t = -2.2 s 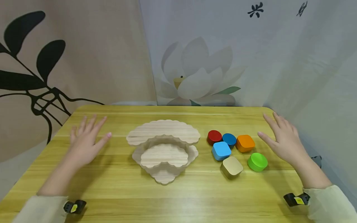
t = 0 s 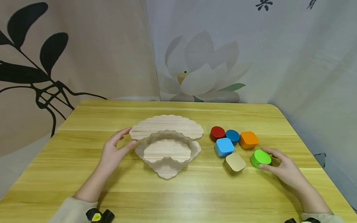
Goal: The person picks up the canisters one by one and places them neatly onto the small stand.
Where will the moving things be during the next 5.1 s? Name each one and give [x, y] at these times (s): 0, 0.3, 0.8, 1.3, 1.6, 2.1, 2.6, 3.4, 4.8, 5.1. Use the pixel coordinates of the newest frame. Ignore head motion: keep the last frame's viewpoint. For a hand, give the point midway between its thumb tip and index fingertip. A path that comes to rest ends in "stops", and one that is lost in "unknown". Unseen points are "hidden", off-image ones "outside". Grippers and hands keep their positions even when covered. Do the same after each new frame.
green round canister: [261, 159] [261, 159] [261, 155] [255, 150] [246, 147] [230, 140] [207, 134] [171, 125] [137, 125] [138, 127]
right hand: [257, 156] [256, 155] [256, 152] [249, 147] [241, 145] [225, 138] [201, 133] [164, 124] [131, 124] [132, 125]

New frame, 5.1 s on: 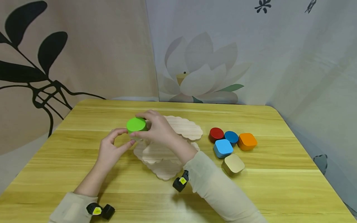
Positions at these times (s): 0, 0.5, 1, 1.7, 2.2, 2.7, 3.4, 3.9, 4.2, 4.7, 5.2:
right hand: [130, 125] [131, 124] [139, 122] [156, 128] [173, 132] [186, 139] [208, 145] [224, 149] [228, 151] [230, 154] [229, 161]

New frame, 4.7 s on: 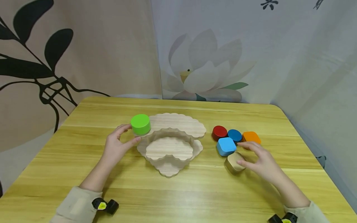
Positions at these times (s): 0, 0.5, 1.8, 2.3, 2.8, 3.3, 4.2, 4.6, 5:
gold square canister: [235, 163] [235, 163] [236, 163] [235, 158] [229, 150] [221, 140] [194, 121] [181, 116] [171, 114]
right hand: [233, 152] [232, 159] [231, 161] [230, 157] [225, 150] [215, 140] [189, 120] [176, 115] [165, 112]

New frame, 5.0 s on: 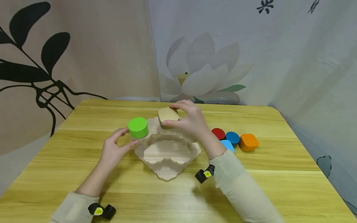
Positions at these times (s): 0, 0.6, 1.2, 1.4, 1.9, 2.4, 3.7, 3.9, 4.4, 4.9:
gold square canister: [168, 118] [159, 119] stops
right hand: [163, 115] [153, 117] [151, 117] [152, 117] [161, 118] [178, 125] [232, 134] [237, 133] [244, 137] [246, 139]

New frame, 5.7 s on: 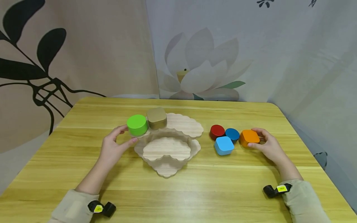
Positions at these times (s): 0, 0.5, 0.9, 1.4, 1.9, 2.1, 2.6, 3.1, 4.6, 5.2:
orange square canister: [249, 138] [250, 135] [249, 130] [242, 125] [233, 123] [229, 122] [219, 118] [203, 115] [177, 116] [178, 117]
right hand: [246, 136] [247, 131] [246, 128] [240, 123] [230, 121] [225, 120] [215, 117] [199, 113] [173, 114] [174, 115]

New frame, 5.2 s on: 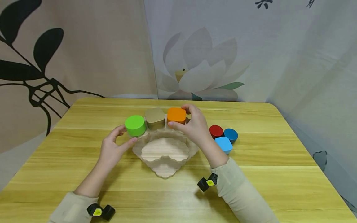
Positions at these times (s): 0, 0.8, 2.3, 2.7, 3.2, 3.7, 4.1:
right hand: [172, 115] [192, 116] [221, 145] [221, 147] [220, 148] [220, 146] [221, 143]

